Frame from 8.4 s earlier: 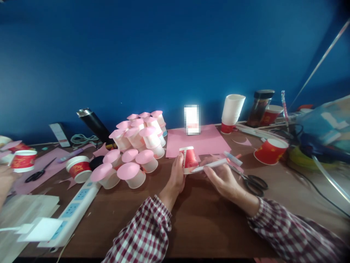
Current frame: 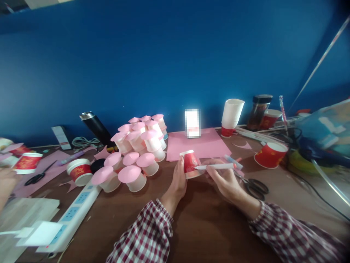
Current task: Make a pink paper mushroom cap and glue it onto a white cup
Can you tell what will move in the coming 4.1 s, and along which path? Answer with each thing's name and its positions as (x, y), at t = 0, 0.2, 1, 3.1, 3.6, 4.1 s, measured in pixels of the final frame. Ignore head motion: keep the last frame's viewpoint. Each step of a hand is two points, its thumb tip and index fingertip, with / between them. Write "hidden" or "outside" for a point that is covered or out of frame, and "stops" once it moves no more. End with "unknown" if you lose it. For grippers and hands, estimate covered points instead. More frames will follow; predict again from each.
white marker with pink end: (215, 167) (216, 167) (215, 167) (216, 172) (216, 172) (215, 175)
right hand: (208, 165)/(205, 167) (208, 165)/(205, 167) (207, 167)/(205, 168) (205, 172)/(203, 173) (206, 171)/(204, 172) (205, 174)/(203, 177)

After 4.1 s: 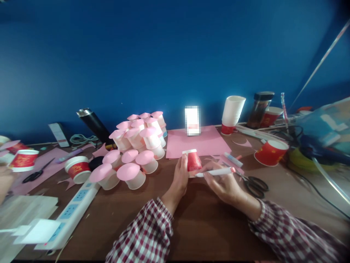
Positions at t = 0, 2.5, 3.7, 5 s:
right hand: (205, 172)/(203, 175) (205, 173)/(198, 171) stops

